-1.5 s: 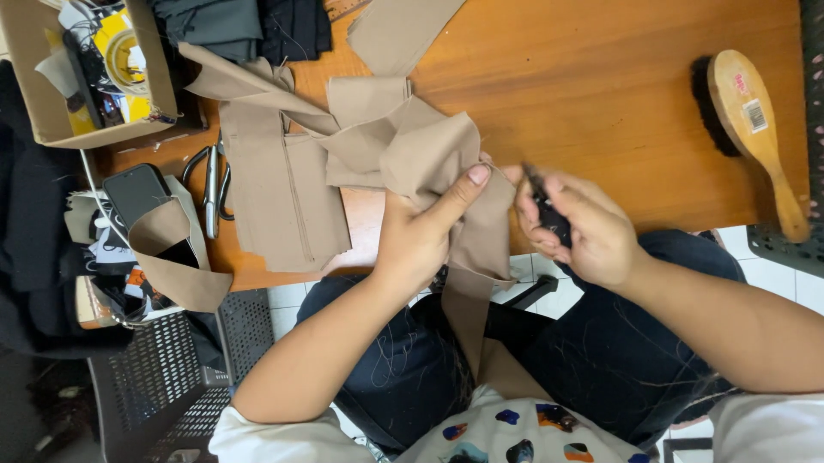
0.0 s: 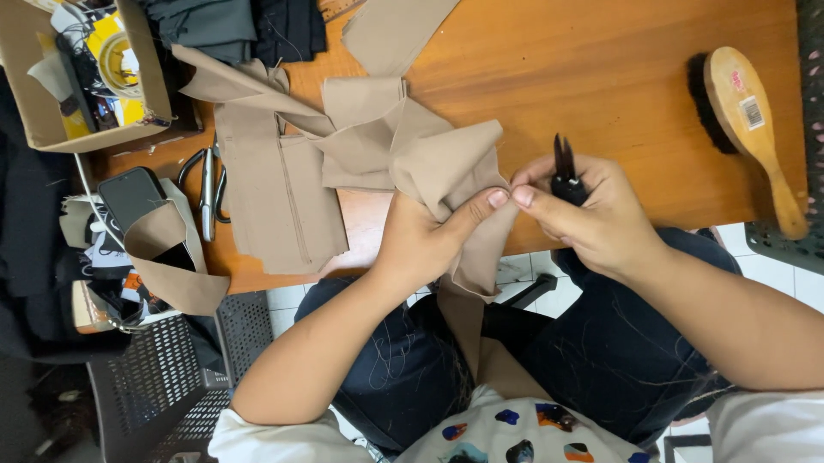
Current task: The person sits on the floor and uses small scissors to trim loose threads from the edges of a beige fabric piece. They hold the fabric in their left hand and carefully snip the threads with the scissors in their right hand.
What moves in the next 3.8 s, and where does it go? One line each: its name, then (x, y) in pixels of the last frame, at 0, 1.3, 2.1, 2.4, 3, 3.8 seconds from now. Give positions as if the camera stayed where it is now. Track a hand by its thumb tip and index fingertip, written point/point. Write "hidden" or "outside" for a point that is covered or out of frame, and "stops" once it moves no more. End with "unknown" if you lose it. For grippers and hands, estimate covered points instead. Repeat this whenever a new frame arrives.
beige fabric piece: (457, 177) (453, 179) (437, 172) stops
small black thread snips: (566, 183) (584, 167) (537, 207) (540, 212) (534, 216) (532, 216)
left hand: (507, 189)/(486, 138) (504, 215)/(483, 161) (496, 199)/(491, 181) (499, 201)/(488, 177) (500, 198)/(481, 151) (500, 203)/(485, 167)
right hand: (519, 193)/(516, 180) (535, 168)/(534, 159) (532, 184)/(541, 233) (534, 187)/(542, 237) (527, 187)/(537, 236) (524, 192)/(540, 240)

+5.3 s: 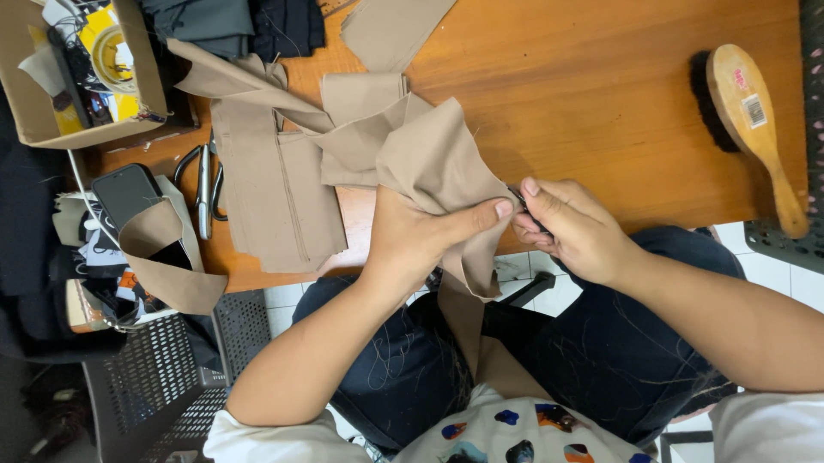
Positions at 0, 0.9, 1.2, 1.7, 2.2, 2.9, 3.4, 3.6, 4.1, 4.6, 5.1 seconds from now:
beige fabric piece: (443, 174) (444, 173) (444, 174) (448, 177) (449, 177) (449, 177) (449, 178) (446, 176) (463, 181) (383, 156) (418, 156)
small black thread snips: (530, 211) (527, 213) (528, 213) (530, 218) (528, 217) (528, 218) (526, 216) (531, 202) (589, 171) (566, 191) (587, 175)
left hand: (510, 205)/(493, 172) (509, 207)/(495, 182) (509, 205)/(494, 167) (514, 210)/(499, 176) (516, 211)/(504, 183) (515, 211)/(499, 170) (520, 210)/(497, 165) (526, 203)/(486, 156) (504, 203)/(479, 139) (350, 133)/(327, 49) (382, 156)/(423, 80)
right hand: (527, 181)/(533, 234) (525, 185)/(532, 239) (528, 183)/(532, 236) (527, 183)/(533, 235) (527, 183)/(533, 234) (524, 183)/(532, 233) (525, 176)/(531, 230) (535, 159)/(531, 220) (518, 193)/(572, 197) (514, 226)/(560, 210) (516, 217)/(578, 193)

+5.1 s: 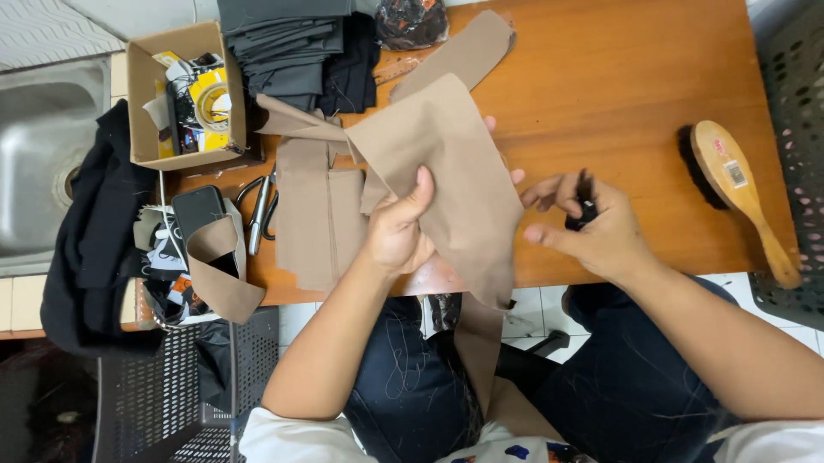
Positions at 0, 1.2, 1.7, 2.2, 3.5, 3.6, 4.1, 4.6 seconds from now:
beige fabric piece: (451, 177) (471, 183) (476, 190) (470, 186) (491, 184) (485, 180) stops
small black thread snips: (585, 202) (615, 180) (597, 196) (595, 189) (626, 179) (620, 182) (615, 182) (630, 181)
left hand: (425, 171)/(458, 124) (440, 159)/(496, 157) (434, 165)/(500, 167) (423, 152)/(504, 154) (523, 219)/(502, 186) (517, 216)/(494, 185) (522, 211)/(499, 186) (513, 208)/(490, 179)
right hand: (527, 235)/(578, 217) (561, 182)/(606, 202) (532, 220)/(591, 220) (543, 205)/(590, 214) (558, 181)/(610, 206) (557, 181)/(606, 207) (548, 195)/(606, 208) (561, 183)/(619, 205)

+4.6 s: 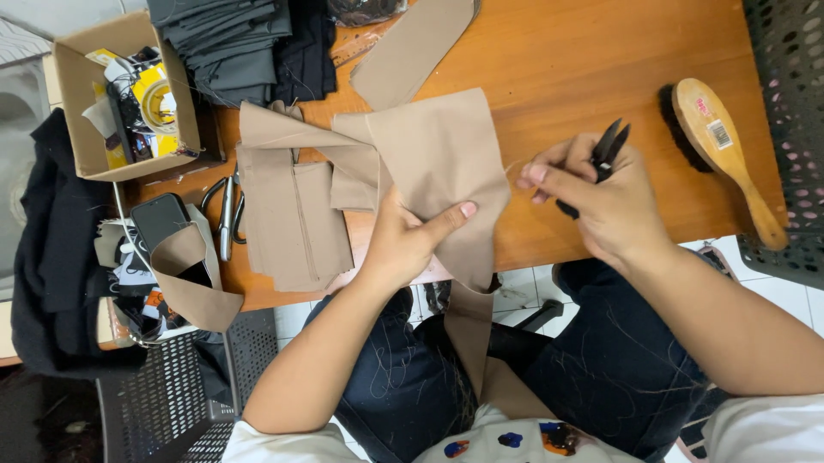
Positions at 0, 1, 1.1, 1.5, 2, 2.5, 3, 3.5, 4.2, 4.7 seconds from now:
beige fabric piece: (445, 171) (443, 181) (453, 196) (470, 195) (461, 191) (442, 182) (447, 185) (448, 176) (416, 180) (419, 184)
small black thread snips: (601, 163) (552, 187) (558, 189) (564, 190) (564, 179) (579, 173) (605, 173) (593, 155) (525, 227) (518, 226)
left hand: (479, 203)/(453, 171) (422, 159)/(424, 137) (397, 160)/(416, 141) (465, 182)/(464, 159) (445, 177)/(457, 161) (481, 194)/(468, 177) (427, 167)/(448, 165) (451, 179)/(449, 149) (489, 218)/(460, 180) (495, 218)/(466, 178)
right hand: (530, 171)/(591, 190) (490, 219)/(546, 213) (495, 212)/(552, 214) (497, 210)/(555, 219) (505, 187)/(558, 204) (511, 175)/(567, 201) (535, 162)/(586, 202) (542, 146)/(565, 164) (519, 199)/(518, 246) (512, 201)/(512, 245)

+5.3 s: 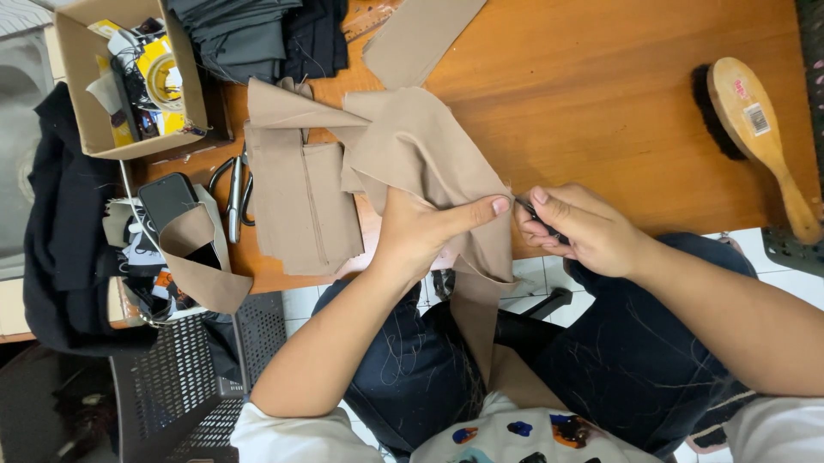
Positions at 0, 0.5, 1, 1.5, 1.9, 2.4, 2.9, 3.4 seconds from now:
beige fabric piece: (435, 171) (436, 172) (437, 171) (441, 172) (460, 180) (431, 169) (440, 177) (441, 179)
small black thread snips: (541, 219) (535, 218) (530, 214) (526, 207) (566, 196) (578, 194) (542, 202) (533, 207)
left hand: (516, 211)/(489, 167) (501, 205)/(469, 139) (507, 209)/(484, 169) (497, 198)/(456, 117) (521, 231)/(488, 142) (427, 163)/(432, 103) (506, 190)/(482, 185) (511, 197)/(481, 166)
right hand: (537, 191)/(531, 234) (529, 190)/(537, 236) (530, 189)/(527, 233) (532, 180)/(537, 231) (520, 200)/(519, 194) (532, 201)/(533, 205) (552, 180)/(536, 222) (542, 190)/(540, 238)

